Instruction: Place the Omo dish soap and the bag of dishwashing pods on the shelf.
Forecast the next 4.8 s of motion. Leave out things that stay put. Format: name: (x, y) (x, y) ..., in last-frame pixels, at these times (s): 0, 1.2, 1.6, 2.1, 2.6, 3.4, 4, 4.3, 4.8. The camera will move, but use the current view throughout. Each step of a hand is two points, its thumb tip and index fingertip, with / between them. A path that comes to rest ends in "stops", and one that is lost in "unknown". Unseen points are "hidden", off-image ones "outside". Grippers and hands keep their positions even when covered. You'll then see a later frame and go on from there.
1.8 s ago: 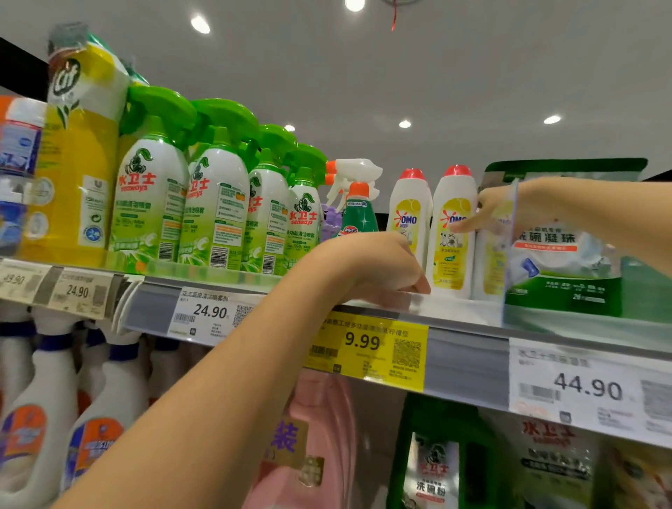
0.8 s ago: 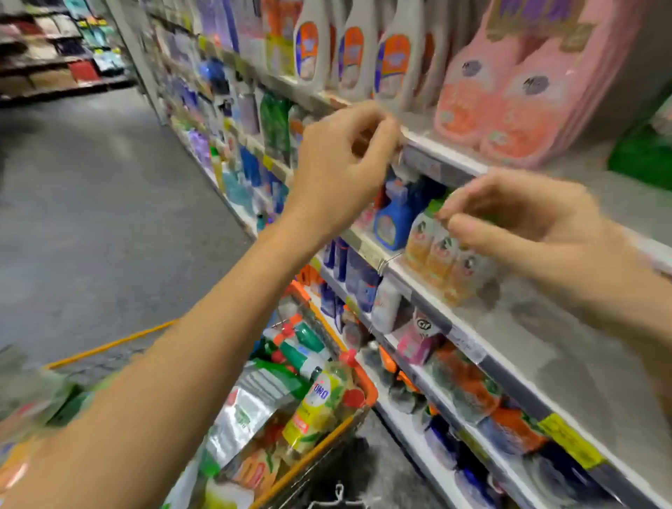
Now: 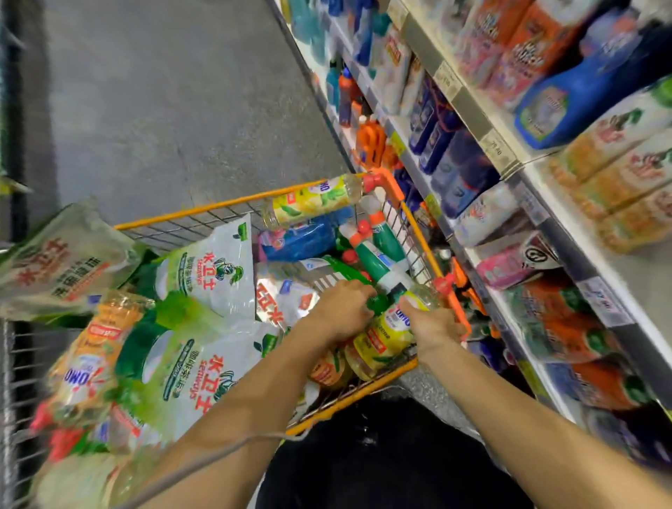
yellow-label Omo dish soap bottle: (392, 330) outside hidden hidden hidden hidden hidden hidden hidden
left hand: (368, 309)/(372, 289) (652, 318)/(603, 251) unknown
right hand: (399, 295)/(439, 316) (668, 283)/outside unknown

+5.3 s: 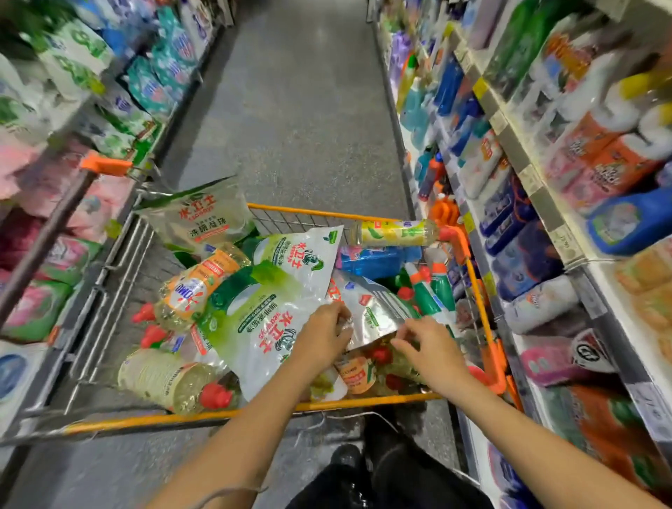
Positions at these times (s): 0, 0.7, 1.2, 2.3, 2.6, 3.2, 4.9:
silver and green dishwashing pods bag: (365, 307) (391, 277) (417, 221) hidden hidden hidden hidden
left hand: (349, 327)/(349, 317) (326, 293)/(329, 289) (375, 245)/(373, 241) outside unknown
right hand: (390, 339)/(395, 337) (425, 276)/(407, 261) (454, 180)/(452, 184) unknown

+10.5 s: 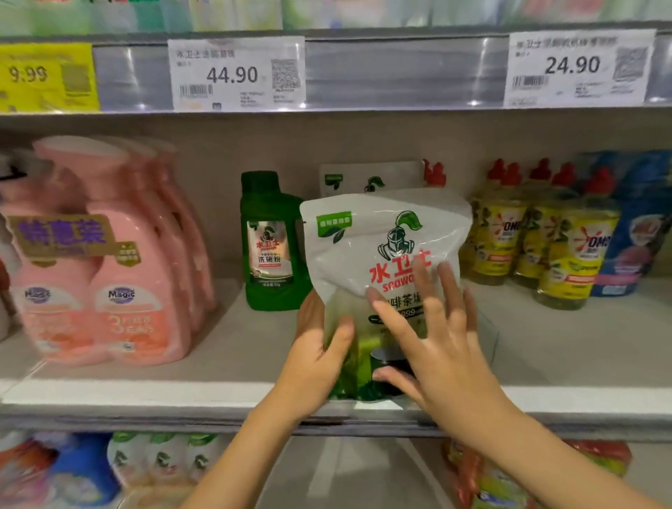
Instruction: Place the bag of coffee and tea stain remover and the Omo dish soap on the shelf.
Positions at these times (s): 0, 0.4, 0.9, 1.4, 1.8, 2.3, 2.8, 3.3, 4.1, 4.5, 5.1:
white and green coffee and tea stain remover bag: (383, 292) (373, 265) (370, 234) (370, 230) (376, 256) stops
white and green coffee and tea stain remover bag: hidden hidden hidden hidden hidden hidden hidden hidden hidden outside (456, 289)
left hand: (360, 309)/(364, 282) (358, 313)/(334, 267) (365, 324)/(360, 299) (365, 325)/(356, 291) (280, 424)/(268, 390) unknown
right hand: (372, 379)/(373, 283) (365, 359)/(372, 270) (360, 309)/(366, 244) (350, 296)/(362, 235) (353, 371)/(363, 351) unknown

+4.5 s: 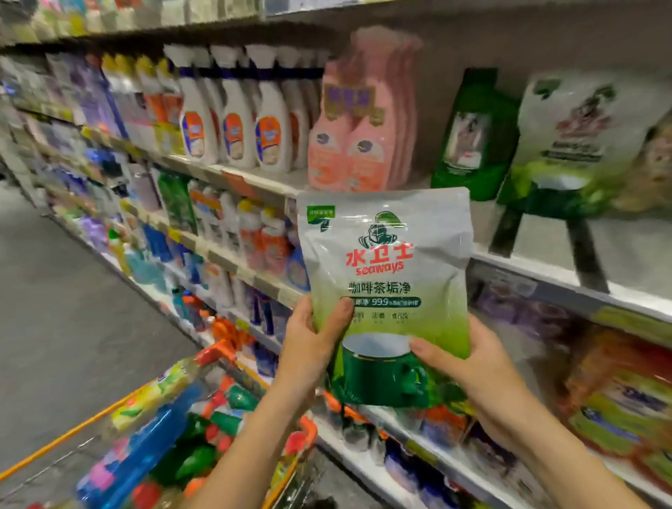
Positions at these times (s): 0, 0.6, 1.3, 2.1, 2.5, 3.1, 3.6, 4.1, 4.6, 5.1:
white and green coffee and tea stain remover bag: (385, 297) (651, 137) (590, 165) (589, 151) (587, 152) (572, 152) stops
left hand: (356, 299)/(344, 295) (571, 182)/(553, 154) (544, 194)/(526, 147) (529, 200)/(534, 167) (532, 202)/(531, 167) (462, 217)/(464, 209) (183, 429)/(181, 420) outside outside outside
right hand: (412, 348)/(419, 309) (623, 219)/outside (561, 274)/(561, 176) (563, 212)/(566, 132) (561, 224)/(562, 149) (537, 192)/(550, 180) (247, 385)/(250, 410) outside outside outside

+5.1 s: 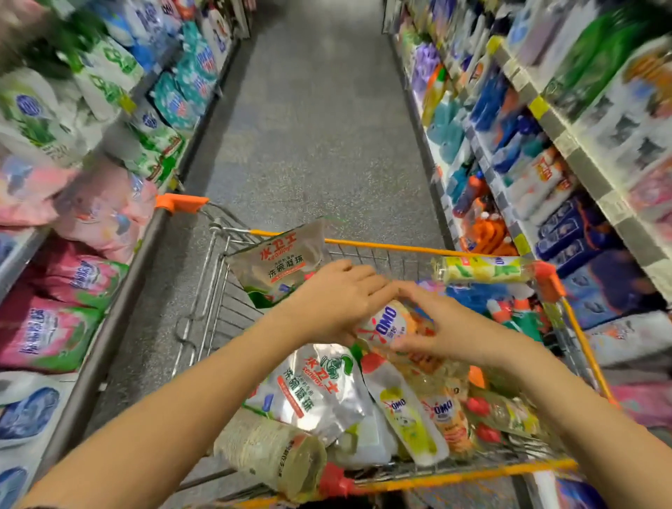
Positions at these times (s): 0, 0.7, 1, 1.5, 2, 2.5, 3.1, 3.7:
left hand: (353, 341)/(385, 287) outside unknown

